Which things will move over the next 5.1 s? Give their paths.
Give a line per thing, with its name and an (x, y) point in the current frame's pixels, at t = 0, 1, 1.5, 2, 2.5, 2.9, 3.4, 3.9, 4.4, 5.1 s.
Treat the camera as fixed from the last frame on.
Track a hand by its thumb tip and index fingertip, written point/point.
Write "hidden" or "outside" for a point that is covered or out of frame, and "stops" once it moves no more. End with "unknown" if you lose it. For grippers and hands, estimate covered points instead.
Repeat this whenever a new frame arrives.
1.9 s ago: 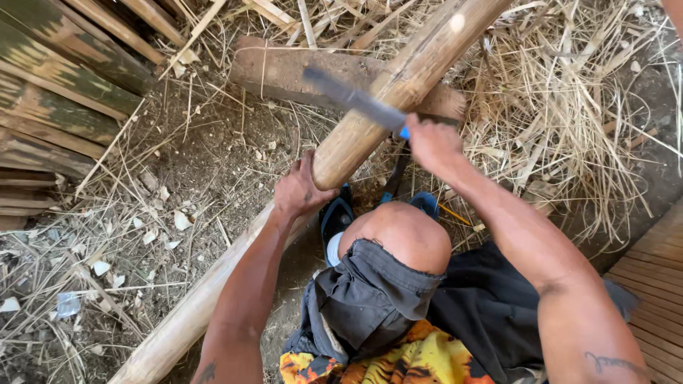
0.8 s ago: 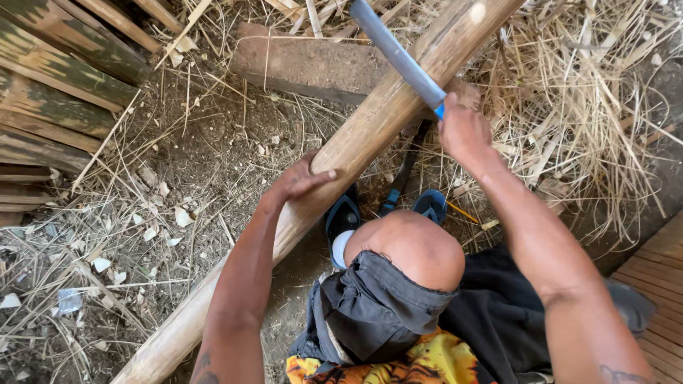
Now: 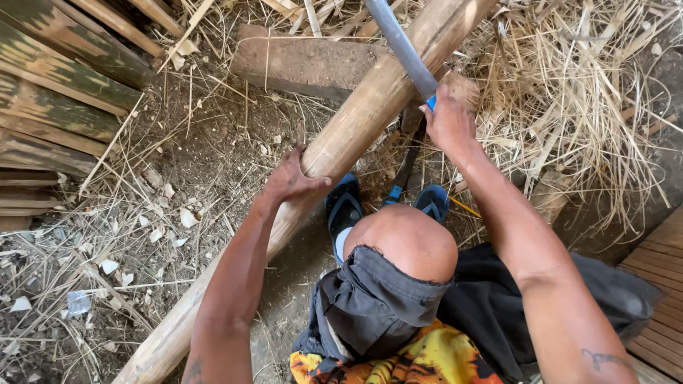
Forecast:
machete with blue handle: (412, 64) (486, 26) (369, 108) (391, 74) (405, 64) (410, 56) (441, 56) (416, 70) (412, 71) (389, 82)
left hand: (330, 188)/(304, 147) (331, 191)/(303, 154) (330, 192)/(298, 155) (332, 192)/(299, 156) (337, 193)/(303, 154) (335, 193)/(300, 154) (338, 191)/(304, 150) (313, 135)/(313, 145) (326, 169)/(303, 145) (336, 195)/(300, 158)
right hand: (423, 109)/(440, 99) (479, 59)/(492, 56) (412, 135)/(416, 124) (426, 119)/(431, 110) (442, 105)/(445, 98) (437, 100)/(440, 91) (440, 93)/(461, 93) (402, 112)/(430, 108) (403, 111)/(425, 109) (423, 128)/(427, 113)

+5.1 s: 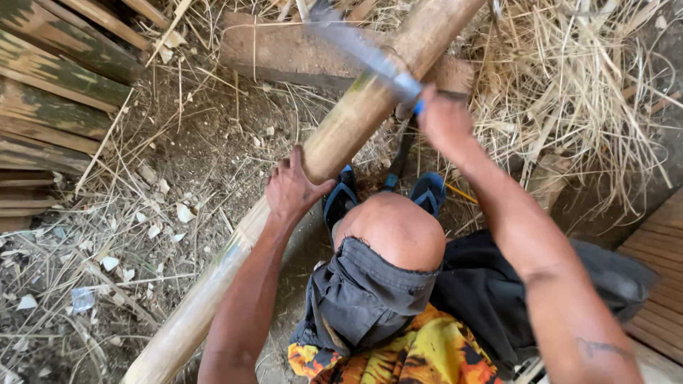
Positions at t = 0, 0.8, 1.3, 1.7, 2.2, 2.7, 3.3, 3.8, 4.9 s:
long bamboo pole: (288, 195) (286, 194) (285, 193) (284, 196) (283, 193) (296, 202) (300, 202) (304, 201) (296, 200)
machete with blue handle: (386, 70) (348, 135) (430, 43) (355, 121) (397, 70) (420, 68) (406, 69) (430, 57) (394, 62)
left hand: (333, 188)/(295, 151) (329, 180)/(294, 141) (327, 181)/(294, 145) (326, 181)/(291, 143) (323, 179)/(288, 145) (336, 185)/(304, 152) (340, 185)/(308, 147) (331, 173)/(310, 156) (335, 190)/(298, 143)
right hand: (422, 118)/(425, 102) (411, 133)/(409, 125) (458, 80)/(461, 69) (413, 119)/(413, 114) (423, 119)/(428, 109) (442, 119)/(451, 110) (450, 103)/(449, 98) (438, 105)/(464, 105) (418, 107)/(432, 92)

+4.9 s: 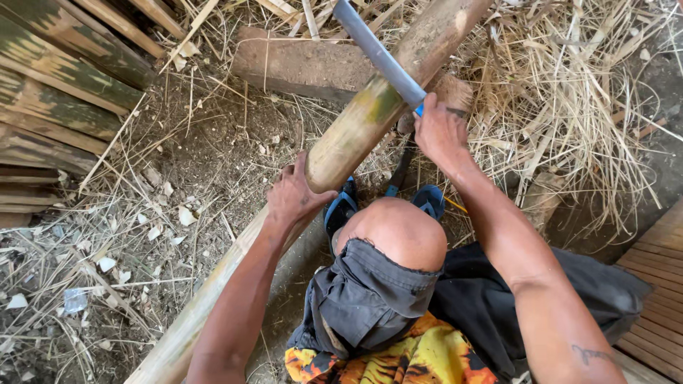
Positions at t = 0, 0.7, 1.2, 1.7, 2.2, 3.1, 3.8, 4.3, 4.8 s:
long bamboo pole: (297, 205) (293, 201) (289, 198) (289, 203) (287, 197) (286, 202) (279, 201) (293, 206) (310, 216)
machete with blue handle: (395, 74) (347, 139) (410, 61) (357, 127) (386, 80) (436, 55) (394, 82) (424, 69) (367, 133)
left hand: (336, 196)/(300, 149) (333, 192)/(301, 149) (331, 193)/(298, 149) (326, 190)/(293, 147) (325, 191)/(295, 148) (326, 188)/(296, 147) (317, 185)/(288, 146) (332, 195)/(297, 150) (341, 205)/(313, 161)
right hand: (417, 117)/(431, 103) (403, 135)/(405, 139) (446, 94)/(446, 97) (415, 136)/(413, 124) (414, 127)/(415, 119) (447, 93)/(449, 88) (423, 113)/(426, 112) (456, 116)/(456, 99) (421, 150)/(421, 135)

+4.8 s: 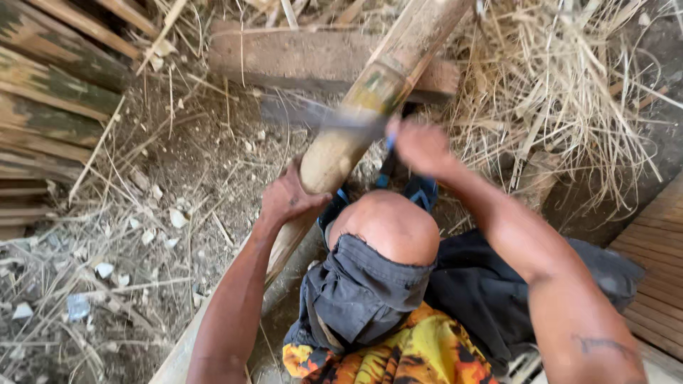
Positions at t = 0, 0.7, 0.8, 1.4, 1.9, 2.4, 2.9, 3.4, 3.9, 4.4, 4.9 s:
long bamboo pole: (298, 211) (291, 213) (289, 213) (289, 211) (287, 210) (285, 210) (302, 209) (300, 213) (293, 209) (284, 210) (283, 209)
machete with blue handle: (350, 124) (381, 65) (361, 91) (369, 96) (332, 157) (387, 66) (356, 109) (346, 148) (389, 67) (367, 65) (435, 22)
right hand: (406, 137)/(405, 123) (426, 105)/(424, 102) (408, 126)/(407, 120) (418, 116)/(421, 112) (383, 152)/(382, 145) (432, 91)/(431, 94) (404, 138)/(403, 129) (406, 129)/(409, 126) (431, 109)/(432, 100) (405, 94)/(407, 86) (445, 59)/(453, 46)

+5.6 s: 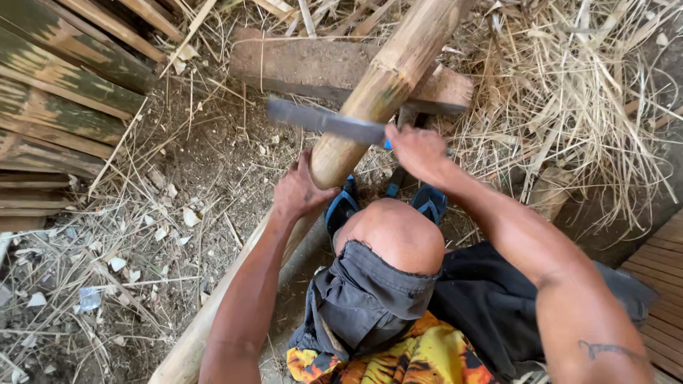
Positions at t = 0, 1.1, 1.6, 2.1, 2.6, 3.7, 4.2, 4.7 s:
long bamboo pole: (301, 205) (301, 200) (307, 202) (304, 194) (298, 188) (150, 335) outside (108, 377)
machete with blue handle: (349, 128) (401, 69) (434, 55) (447, 81) (440, 105) (381, 120) stops
left hand: (337, 193)/(306, 148) (343, 190)/(311, 144) (346, 191)/(314, 145) (345, 187)/(312, 139) (344, 177)/(308, 132) (186, 269)/(175, 264) (136, 355)/(149, 375) (116, 372)/(146, 343)
right hand: (408, 138)/(406, 135) (443, 102)/(440, 94) (472, 106)/(466, 80) (449, 135)/(469, 126) (425, 154)/(438, 146) (171, 277)/(165, 253) (129, 319)/(135, 303) (164, 330)/(121, 312)

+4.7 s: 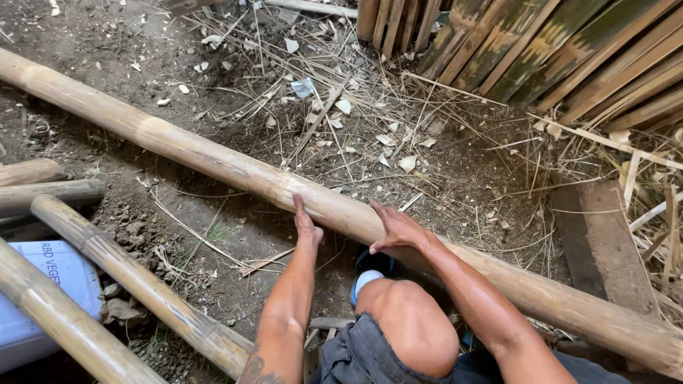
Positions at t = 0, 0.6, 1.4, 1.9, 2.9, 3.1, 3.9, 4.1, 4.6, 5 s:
long bamboo pole: (293, 192) (293, 199) (373, 212) hidden outside outside (576, 367) (588, 380) (591, 364) (598, 367)
left hand: (295, 195)/(305, 198) (285, 197)/(298, 192) (347, 277)/(304, 140) unknown
right hand: (372, 253)/(372, 201) (379, 260)/(378, 205) outside/(660, 320) outside unknown

